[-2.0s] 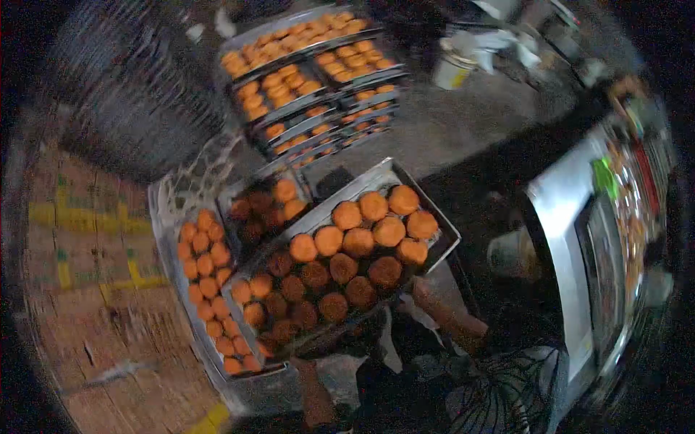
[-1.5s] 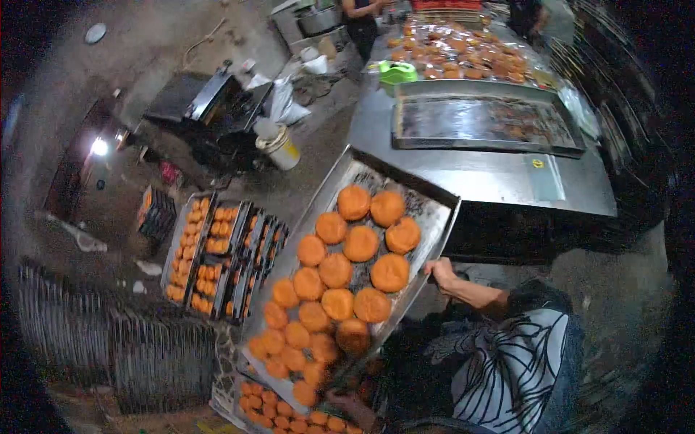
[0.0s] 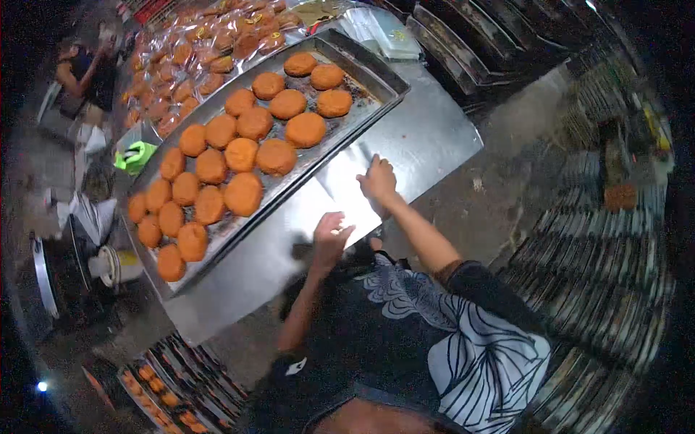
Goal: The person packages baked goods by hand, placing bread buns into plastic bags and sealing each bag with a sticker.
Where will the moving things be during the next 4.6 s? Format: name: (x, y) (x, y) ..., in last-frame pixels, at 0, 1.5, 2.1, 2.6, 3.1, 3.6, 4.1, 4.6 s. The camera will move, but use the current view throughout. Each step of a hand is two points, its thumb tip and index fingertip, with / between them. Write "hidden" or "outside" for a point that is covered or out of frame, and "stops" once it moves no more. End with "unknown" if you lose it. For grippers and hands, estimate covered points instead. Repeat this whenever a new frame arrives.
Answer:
round orange bun: (276, 157) (253, 170) (308, 173) (291, 25) hidden hidden hidden hidden
clear plastic bag with yellow logo: (353, 190) (190, 242) (281, 165) (294, 23) hidden hidden hidden hidden
clear plastic bag with yellow logo: hidden hidden hidden hidden (368, 180) (205, 255) (151, 271) (148, 298)
left hand: (339, 224)/(334, 219) (182, 256)/(179, 242) (289, 176)/(285, 156) (377, 203)/(373, 197) (380, 199)/(379, 197) (222, 255)/(225, 247) (151, 275)/(150, 271) (153, 299)/(153, 291)
right hand: (360, 178)/(377, 159) (263, 188)/(249, 157) (314, 185)/(323, 129) (284, 68)/(283, 49) (385, 198)/(390, 194) (235, 245)/(228, 246) (190, 255)/(171, 252) (131, 213)/(124, 208)

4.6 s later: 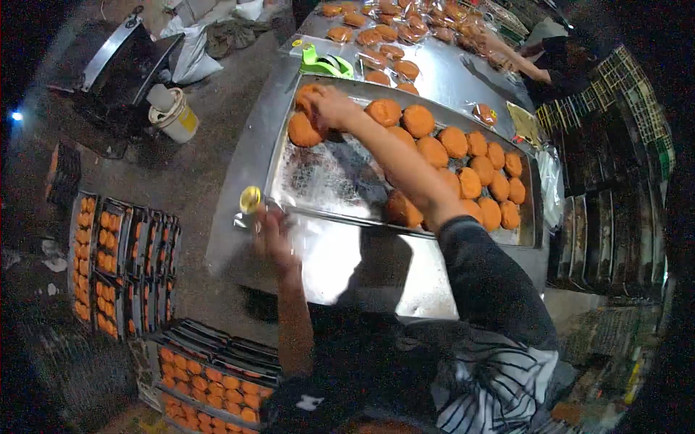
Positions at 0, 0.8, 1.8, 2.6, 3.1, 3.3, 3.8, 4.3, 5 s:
round orange bun: (305, 129) (392, 199) hidden hidden hidden hidden hidden hidden hidden
round orange bun: hidden (457, 192) (457, 192) (457, 192) (476, 189) (505, 247) (521, 257) (595, 133) hidden
clear plastic bag with yellow logo: (256, 208) (273, 220) hidden hidden hidden hidden hidden hidden hidden
clear plastic bag with yellow logo: hidden hidden (526, 289) (494, 246) (379, 214) (455, 215) (513, 237) (595, 133) hidden
clear plastic bag with yellow logo: hidden hidden hidden hidden hidden hidden hidden (480, 283) (504, 245)
left hand: (269, 219)/(266, 207) (274, 230)/(272, 213) (487, 298)/(482, 297) (481, 263)/(481, 256) (360, 211)/(344, 199) (455, 226)/(440, 201) (496, 255)/(505, 248) (481, 302)/(479, 303) (491, 271)/(492, 261)
right hand: (313, 113)/(308, 100) (394, 224)/(413, 187) (493, 313)/(487, 308) (496, 257)/(480, 250) (472, 203)/(488, 184) (483, 265)/(520, 230) (509, 267)/(539, 246) (536, 262)/(535, 248) (522, 264)/(510, 248)

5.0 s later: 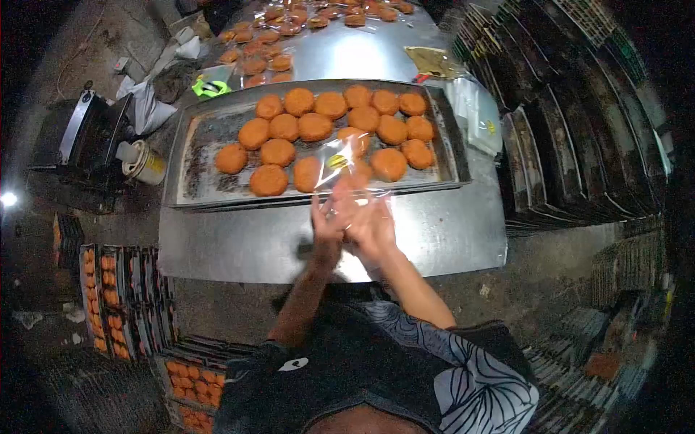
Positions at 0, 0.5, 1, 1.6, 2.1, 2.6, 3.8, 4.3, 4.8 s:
round orange bun: (309, 175) (316, 175) (322, 203) (328, 210) hidden hidden hidden hidden hidden
round orange bun: (354, 174) (354, 174) (354, 174) (354, 174) (354, 174) (354, 174) (329, 208) (370, 180) hidden
clear plastic bag with yellow logo: (345, 184) (195, 212) (274, 171) (333, 212) hidden hidden hidden hidden hidden
clear plastic bag with yellow logo: hidden hidden hidden hidden (369, 233) (375, 212) (296, 175) (376, 184) hidden
left hand: (346, 218)/(344, 206) (187, 219)/(194, 208) (293, 199)/(303, 179) (341, 234)/(356, 234) (379, 250)/(378, 251) (385, 241)/(382, 240) (305, 195)/(318, 172) (373, 257)/(370, 250) (386, 251)/(387, 250)
right hand: (367, 199)/(363, 186) (311, 182)/(321, 160) (328, 202)/(349, 182) (353, 208)/(354, 198) (382, 273)/(378, 265) (409, 209)/(393, 203) (338, 218)/(350, 202) (380, 154)/(380, 149) (385, 266)/(384, 256)

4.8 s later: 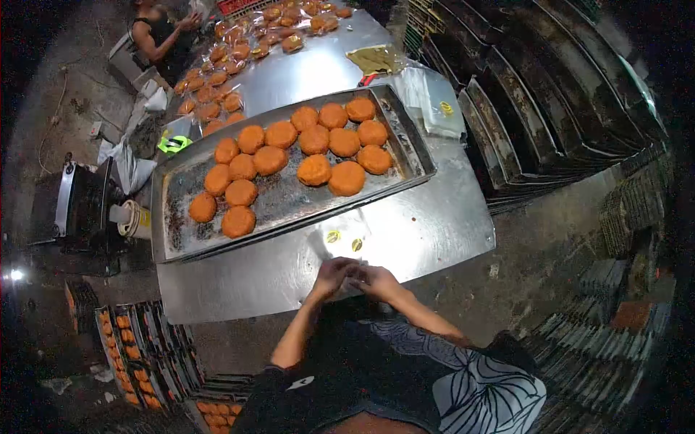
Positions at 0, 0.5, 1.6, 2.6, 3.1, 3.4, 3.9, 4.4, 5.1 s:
round orange bun: (314, 170) (314, 170) (298, 224) hidden hidden hidden hidden hidden hidden
round orange bun: (346, 179) (346, 179) (346, 179) (346, 179) (335, 174) (252, 238) (269, 238) (282, 55) hidden
clear plastic bag with yellow logo: (335, 247) (282, 222) (301, 224) hidden hidden hidden hidden hidden hidden
clear plastic bag with yellow logo: hidden hidden hidden (338, 233) (236, 244) (236, 233) (258, 227) (284, 51) hidden
clear plastic bag with yellow logo: hidden hidden hidden hidden hidden hidden hidden (329, 256) (334, 231)
left hand: (354, 266)/(357, 265) (293, 239)/(284, 227) (335, 261)/(330, 255) (363, 257)/(361, 250) (226, 247)/(233, 239) (234, 243)/(228, 225) (267, 255)/(281, 244) (353, 286)/(351, 277) (367, 271)/(366, 263)
right hand: (358, 281)/(357, 270) (322, 213)/(302, 205) (306, 196)/(305, 184) (365, 233)/(359, 229) (337, 188)/(333, 164) (263, 254)/(258, 210) (280, 262)/(301, 211) (294, 189)/(299, 164) (375, 220)/(360, 217)

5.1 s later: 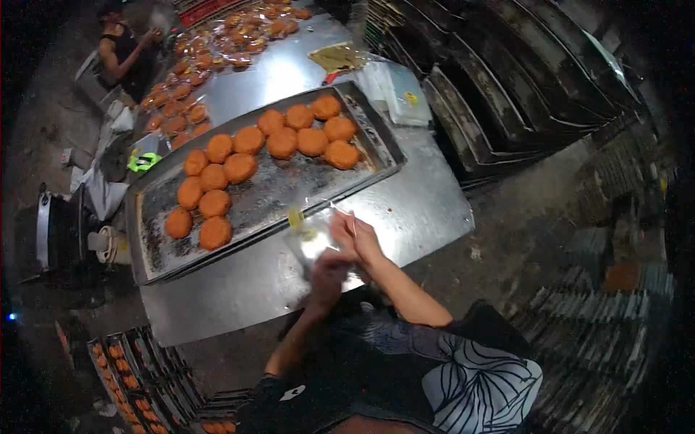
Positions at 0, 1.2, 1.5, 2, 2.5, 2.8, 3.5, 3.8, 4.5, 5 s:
round orange bun: (342, 155) (261, 247) (198, 48) hidden hidden hidden hidden hidden hidden hidden
round orange bun: (340, 129) (340, 129) (340, 129) (340, 129) (340, 129) (329, 135) (289, 160) (225, 230) (271, 240) hidden
round orange bun: (312, 142) (312, 142) (312, 142) (312, 142) (312, 142) (306, 147) (295, 188) stops
round orange bun: (282, 143) (282, 143) (282, 143) (282, 143) (282, 143) (278, 145) (244, 211) stops
clear plastic bag with yellow logo: (313, 228) (264, 247) (198, 48) hidden hidden hidden hidden hidden hidden hidden
clear plastic bag with yellow logo: hidden hidden hidden (304, 256) (262, 250) (229, 244) (183, 256) (192, 223) (271, 239) hidden
left hand: (350, 265)/(348, 258) (299, 276)/(301, 271) (327, 275)/(325, 273) (318, 287)/(319, 287) (247, 237)/(257, 230) (225, 237)/(224, 231) (179, 256)/(180, 245) (204, 232)/(200, 216) (295, 258)/(307, 258) (326, 261)/(329, 259)
right hand: (352, 213)/(336, 212) (284, 225)/(278, 215) (266, 222)/(265, 205) (322, 291)/(330, 288) (282, 227)/(276, 231) (317, 138)/(326, 131) (283, 169)/(286, 148) (232, 243)/(224, 205) (280, 226)/(283, 214) (340, 282)/(332, 277)

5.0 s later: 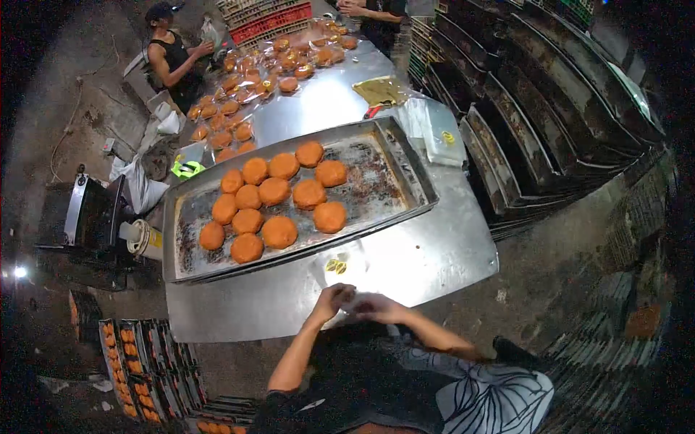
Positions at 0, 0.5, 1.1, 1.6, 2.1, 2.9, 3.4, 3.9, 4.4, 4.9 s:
round orange bun: (330, 217) (330, 217) (306, 217) (271, 242) hidden hidden hidden hidden hidden hidden
round orange bun: (279, 232) (279, 232) (279, 232) (279, 232) (279, 232) (279, 232) (272, 226) (254, 257) (269, 250) hidden
clear plastic bag with yellow logo: (337, 276) (344, 262) (216, 261) (262, 242) hidden hidden hidden hidden hidden hidden
clear plastic bag with yellow logo: hidden hidden hidden hidden (332, 278) (314, 269) (203, 269) (228, 242) (271, 249) hidden
left hand: (350, 289)/(353, 288) (370, 283)/(371, 276) (212, 261)/(218, 252) (278, 252)/(298, 248) (346, 301)/(346, 298) (334, 281)/(334, 276) (196, 270)/(202, 263) (236, 255)/(249, 240) (283, 262)/(301, 261) (346, 295)/(347, 293)
right hand: (360, 311)/(353, 305) (377, 247)/(367, 238) (301, 230)/(301, 212) (282, 267)/(294, 234) (322, 269)/(317, 258) (337, 273)/(329, 277) (269, 242)/(273, 221) (258, 272)/(262, 232) (295, 262)/(307, 236) (344, 300)/(338, 289)

